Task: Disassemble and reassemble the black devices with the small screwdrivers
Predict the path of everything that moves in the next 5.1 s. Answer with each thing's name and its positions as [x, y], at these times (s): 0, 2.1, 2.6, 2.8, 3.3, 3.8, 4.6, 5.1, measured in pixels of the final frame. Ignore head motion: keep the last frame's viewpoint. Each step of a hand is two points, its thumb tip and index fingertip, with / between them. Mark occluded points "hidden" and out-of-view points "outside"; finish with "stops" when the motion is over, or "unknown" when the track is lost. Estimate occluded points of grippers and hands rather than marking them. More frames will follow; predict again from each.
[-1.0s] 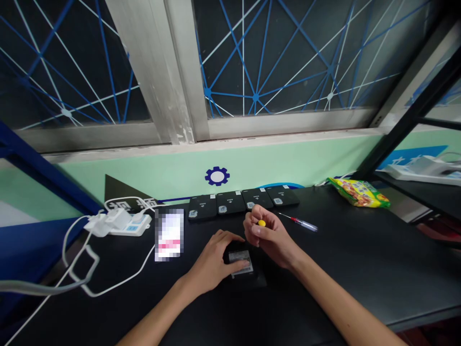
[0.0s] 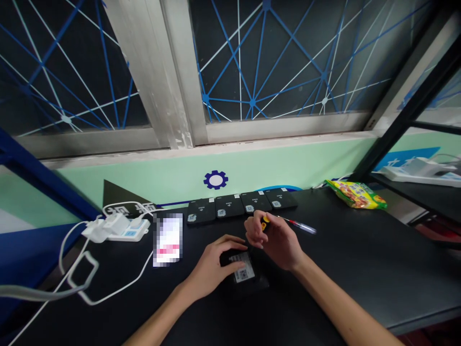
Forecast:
black and yellow screwdriver: [264, 226] [259, 229] [254, 230] [250, 234] [253, 229] stops
right hand: [265, 213]/[264, 236] [257, 223]/[254, 235] [257, 219]/[246, 234] [251, 226]/[247, 233] [252, 224]/[250, 227] [251, 232]/[251, 227] [254, 224]/[249, 230] [252, 224]/[251, 230]

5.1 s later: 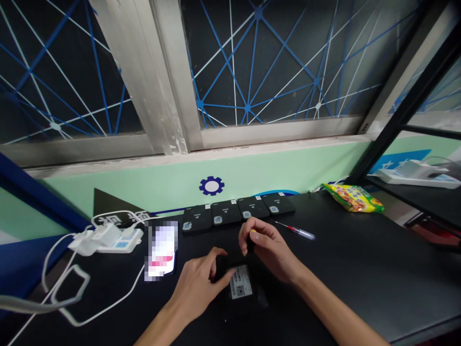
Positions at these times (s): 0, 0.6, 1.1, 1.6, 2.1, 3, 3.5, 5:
black and yellow screwdriver: [251, 241] [249, 241] [250, 240] [250, 240] [252, 238] [251, 246] [252, 241] [248, 256]
left hand: [231, 270]/[227, 258] [231, 270]/[227, 260] [231, 270]/[227, 260] [231, 270]/[227, 261] [231, 270]/[227, 260] [231, 270]/[228, 261] [231, 271]/[228, 262] [242, 308]/[238, 255]
right hand: [249, 234]/[248, 240] [248, 237]/[247, 237] [248, 233]/[247, 238] [250, 229]/[245, 242] [252, 229]/[244, 237] [247, 237]/[248, 246] [252, 226]/[247, 246] [249, 247]/[247, 260]

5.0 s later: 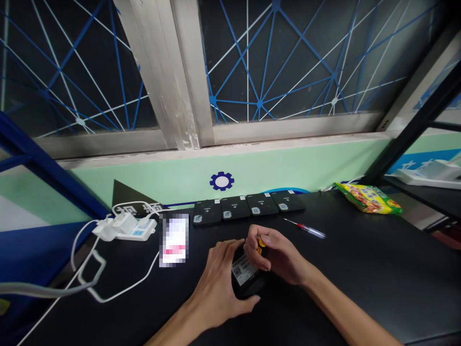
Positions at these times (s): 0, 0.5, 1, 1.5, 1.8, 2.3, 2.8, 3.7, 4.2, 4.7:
black and yellow screwdriver: [260, 247] [266, 248] [276, 226] [267, 232] [264, 232] stops
left hand: [250, 296]/[247, 247] [246, 294]/[246, 246] [250, 313]/[252, 255] [250, 315]/[254, 257] [249, 316]/[255, 255] stops
right hand: [261, 239]/[258, 251] [262, 250]/[263, 245] [277, 216]/[278, 234] [268, 223]/[264, 237] [262, 230]/[262, 232] [263, 227]/[259, 228] [263, 226]/[257, 227] [265, 223]/[258, 228] [265, 221]/[257, 233] [263, 223]/[257, 235]

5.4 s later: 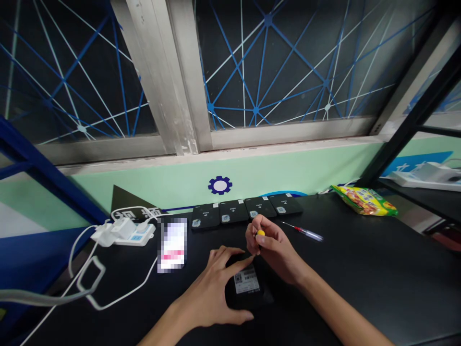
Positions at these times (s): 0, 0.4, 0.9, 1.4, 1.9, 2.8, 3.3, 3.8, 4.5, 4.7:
black and yellow screwdriver: [259, 238] [258, 239] [257, 240] [259, 238] [259, 242] [258, 241] [259, 239] [270, 233] [258, 218] [260, 222]
left hand: [247, 322]/[256, 260] [246, 322]/[255, 259] [247, 322]/[256, 259] [246, 323]/[255, 260] [246, 322]/[256, 260] [246, 323]/[255, 260] [246, 321]/[255, 260] [253, 320]/[253, 256] [250, 325]/[254, 255] [242, 309]/[249, 249]
right hand: [256, 238]/[258, 235] [256, 235]/[257, 241] [258, 232]/[255, 243] [261, 226]/[255, 242] [260, 232]/[257, 239] [258, 229]/[256, 243] [252, 241]/[253, 240] [271, 213]/[255, 227] [257, 220]/[256, 216] [256, 222]/[256, 219]

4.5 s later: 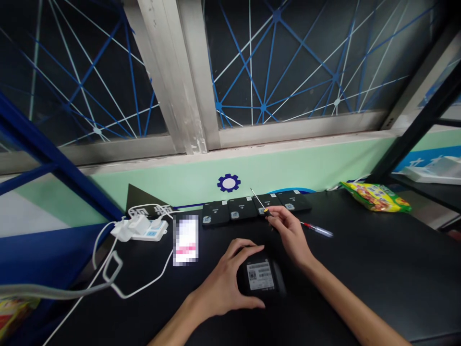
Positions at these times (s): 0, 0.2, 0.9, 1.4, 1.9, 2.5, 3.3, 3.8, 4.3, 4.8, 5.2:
black device with white label: [260, 276] [256, 274] [258, 294] [256, 301] [255, 269] [249, 248] [238, 241] [240, 243] [239, 241] [242, 244] [246, 247]
black and yellow screwdriver: [268, 213] [270, 217] [264, 229] [282, 227] [289, 229] [297, 233] [300, 232] [296, 233] [306, 241] stops
left hand: [264, 313]/[265, 249] [256, 298]/[260, 242] [254, 283]/[253, 250] [253, 276]/[252, 250] [247, 259]/[246, 238] [243, 258]/[239, 234] [241, 245]/[232, 227] [242, 245]/[234, 227] [243, 246]/[236, 229] [244, 246]/[236, 230] [240, 244]/[236, 228]
right hand: [268, 215]/[266, 211] [266, 217]/[265, 214] [264, 230]/[259, 228] [284, 230]/[276, 228] [288, 230]/[282, 227] [299, 235]/[290, 230] [299, 234]/[295, 231] [294, 228]/[292, 227] [259, 246]/[257, 246] [267, 232]/[259, 233] [257, 251]/[253, 242]

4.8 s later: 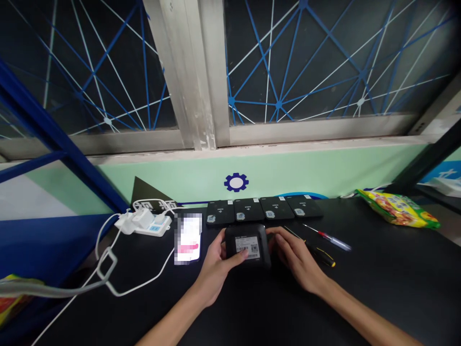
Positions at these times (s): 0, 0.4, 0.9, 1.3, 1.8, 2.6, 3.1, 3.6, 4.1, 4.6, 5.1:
black device with white label: [248, 247] [252, 251] [251, 251] [251, 251] [251, 251] [252, 251] [255, 248] [258, 248] [257, 252] [258, 259] [257, 263]
left hand: [251, 251]/[243, 231] [247, 248]/[243, 229] [247, 248]/[243, 229] [247, 247]/[244, 229] [247, 248]/[244, 230] [247, 248]/[246, 232] [250, 248]/[249, 231] [265, 281]/[256, 237] [265, 289]/[256, 238] [262, 286]/[249, 227] [260, 291]/[253, 241]
right hand: [276, 237]/[266, 237] [265, 257]/[260, 246] [264, 256]/[261, 247] [264, 255]/[261, 247] [264, 255]/[262, 248] [265, 256]/[263, 250] [269, 252]/[266, 245] [273, 250]/[268, 242] [273, 252]/[266, 241] [271, 247]/[268, 248] [272, 244]/[264, 240]

